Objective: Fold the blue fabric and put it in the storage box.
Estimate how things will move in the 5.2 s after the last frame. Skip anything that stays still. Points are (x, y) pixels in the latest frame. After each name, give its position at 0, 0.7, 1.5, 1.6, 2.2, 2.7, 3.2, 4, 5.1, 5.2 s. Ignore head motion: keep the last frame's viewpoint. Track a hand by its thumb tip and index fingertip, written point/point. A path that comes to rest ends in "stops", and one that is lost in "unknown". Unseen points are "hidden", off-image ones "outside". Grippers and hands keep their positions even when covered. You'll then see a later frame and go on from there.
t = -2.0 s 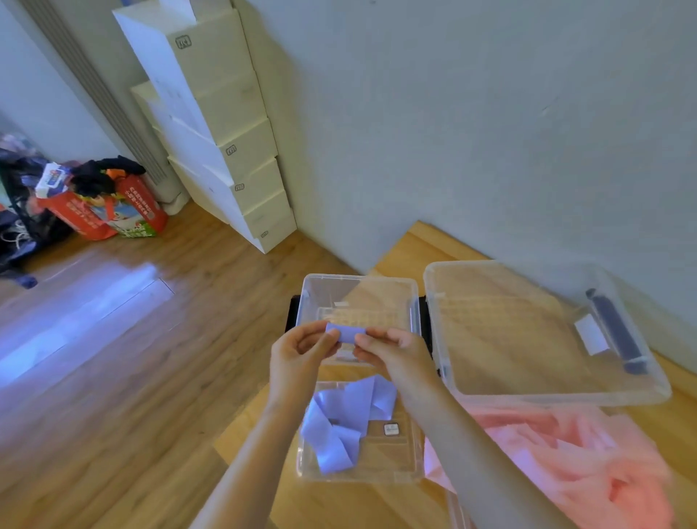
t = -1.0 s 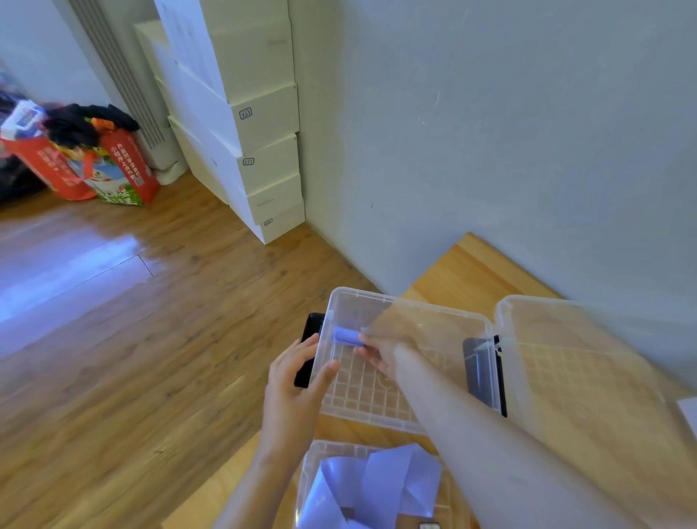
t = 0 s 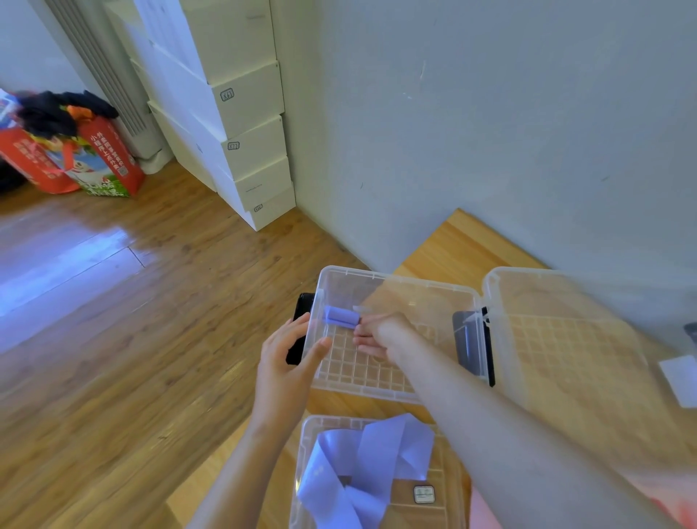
blue fabric band: (368, 464) (368, 464) (358, 463) (357, 464) (383, 466) (361, 471) (359, 469) outside hidden hidden
left hand: (328, 332)/(332, 317) (370, 382)/(345, 340) outside/(318, 528) outside/(317, 526) outside outside outside outside unknown
right hand: (358, 334)/(355, 327) (387, 383)/(375, 352) outside outside outside outside outside outside unknown

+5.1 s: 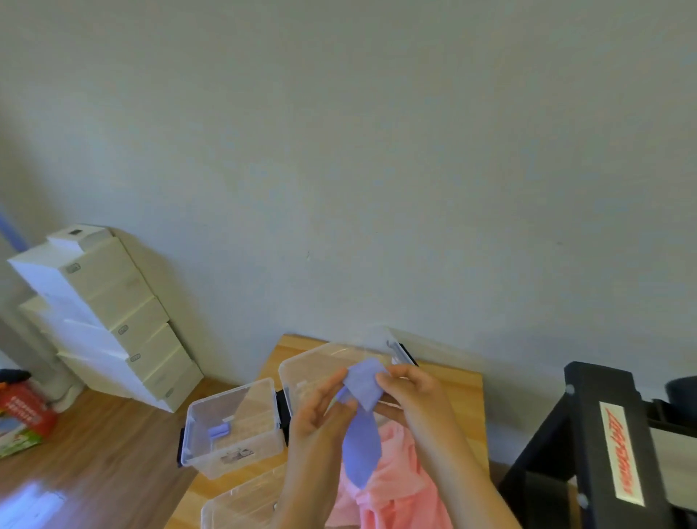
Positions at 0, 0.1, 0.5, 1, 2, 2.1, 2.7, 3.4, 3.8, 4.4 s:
blue fabric band: (362, 420) (361, 417) (364, 387) (379, 360) (369, 424) (364, 413) (381, 352) (384, 320) (381, 317) (378, 342)
left hand: (356, 403)/(349, 376) (369, 396)/(341, 368) (345, 361)/(342, 355) (322, 316)/(305, 303) (372, 357)/(367, 378) (375, 355)/(358, 365) (368, 291)/(361, 265) (368, 262)/(361, 241) (372, 258)/(353, 207) (348, 226)/(354, 221)
right hand: (376, 380)/(375, 379) (375, 372)/(374, 369) (377, 385)/(382, 373) (437, 404)/(438, 393) (373, 351)/(374, 340) (370, 354)/(376, 340) (419, 283)/(400, 270) (402, 241)/(408, 206) (405, 249)/(406, 215) (391, 233)/(387, 219)

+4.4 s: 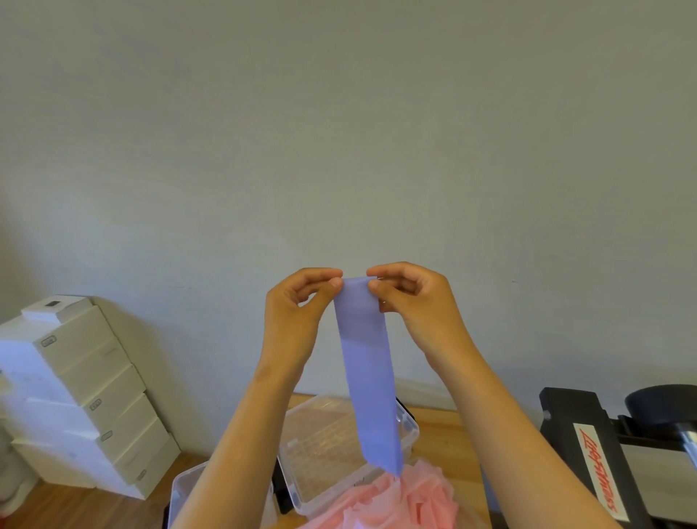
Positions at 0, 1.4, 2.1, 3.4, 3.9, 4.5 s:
blue fabric band: (369, 373) (361, 337) (326, 328) (367, 370) (363, 362) (382, 321)
left hand: (337, 280)/(342, 276) (347, 265)/(346, 253) (305, 243)/(303, 234) (344, 310)/(347, 310) (367, 309)/(369, 306) (358, 368)/(357, 356)
right hand: (371, 283)/(368, 272) (371, 257)/(369, 248) (330, 402)/(336, 343) (356, 308)/(353, 307) (358, 274)/(359, 278) (436, 242)/(438, 240)

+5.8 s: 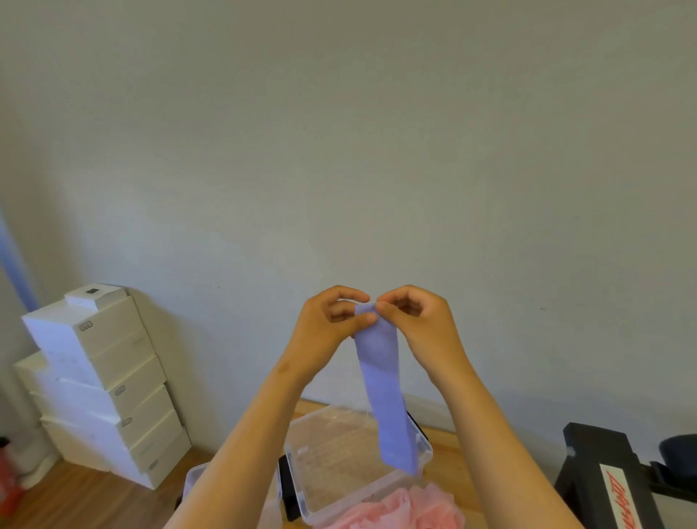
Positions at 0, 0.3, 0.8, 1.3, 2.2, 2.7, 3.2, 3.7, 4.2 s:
blue fabric band: (384, 386) (375, 383) (381, 369) (382, 362) (377, 381) (376, 373) (368, 363) (372, 399) (373, 350)
left hand: (373, 316)/(368, 304) (369, 302)/(369, 302) (361, 300)/(361, 293) (367, 300)/(365, 301) (367, 291)/(370, 290) (363, 299)/(362, 299) (357, 295)/(357, 294) (363, 300)/(357, 308) (362, 305)/(370, 304)
right hand: (381, 305)/(379, 307) (386, 302)/(385, 302) (388, 301)/(392, 307) (391, 297)/(397, 301) (397, 293)/(393, 290) (390, 292)/(389, 298) (388, 293)/(385, 294) (390, 302)/(387, 302) (386, 308)/(380, 306)

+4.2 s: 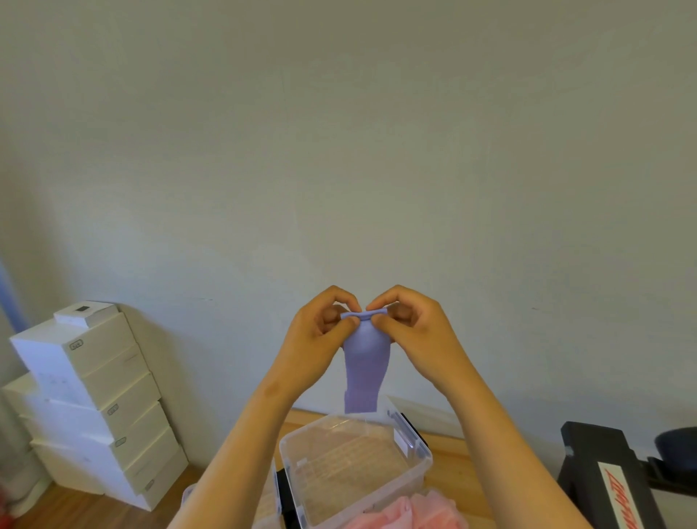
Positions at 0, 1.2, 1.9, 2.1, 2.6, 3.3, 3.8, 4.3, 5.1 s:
blue fabric band: (365, 358) (371, 416) (357, 404) (372, 394) (376, 376) (378, 375) (368, 380) (362, 385) (380, 382)
left hand: (353, 313)/(359, 312) (360, 332)/(360, 331) (361, 341)/(359, 332) (362, 338)/(360, 332) (360, 334)/(352, 317) (360, 331)/(353, 302) (366, 343)/(372, 333) (361, 351)/(362, 342) (364, 354)/(361, 337)
right hand: (376, 315)/(370, 314) (375, 337)/(367, 333) (368, 343)/(368, 327) (369, 338)/(368, 333) (382, 333)/(384, 324) (386, 334)/(379, 339) (373, 338)/(372, 333) (375, 354)/(373, 341) (381, 355)/(381, 345)

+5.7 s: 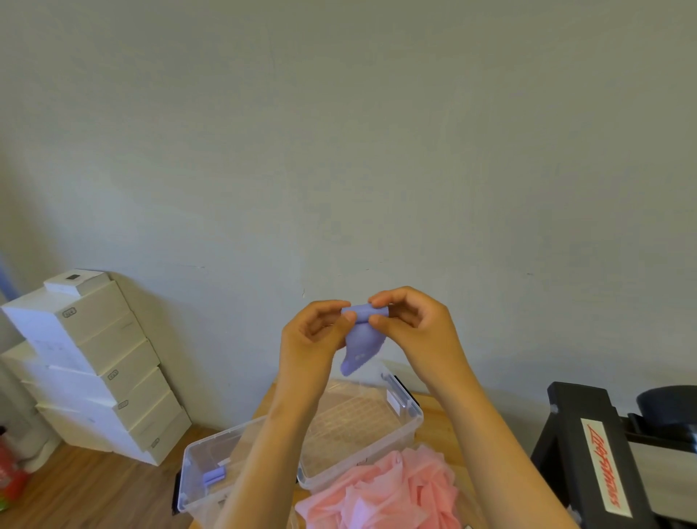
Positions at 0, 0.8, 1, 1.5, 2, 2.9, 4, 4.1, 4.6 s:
blue fabric band: (364, 333) (361, 327) (361, 327) (358, 320) (357, 321) (375, 342) (204, 434) (199, 441) (199, 458)
left hand: (348, 313)/(348, 305) (345, 326)/(348, 312) (347, 332)/(351, 313) (353, 329)/(351, 314) (351, 320)/(360, 328) (372, 338)/(391, 336) (194, 435)/(200, 430) (190, 443)/(195, 436) (185, 460)/(185, 456)
right hand: (375, 317)/(374, 304) (369, 320)/(367, 301) (368, 315)/(366, 307) (363, 321)/(367, 309) (364, 323)/(376, 314) (386, 342)/(385, 326) (215, 427)/(213, 428) (210, 434)/(209, 434) (209, 456)/(209, 454)

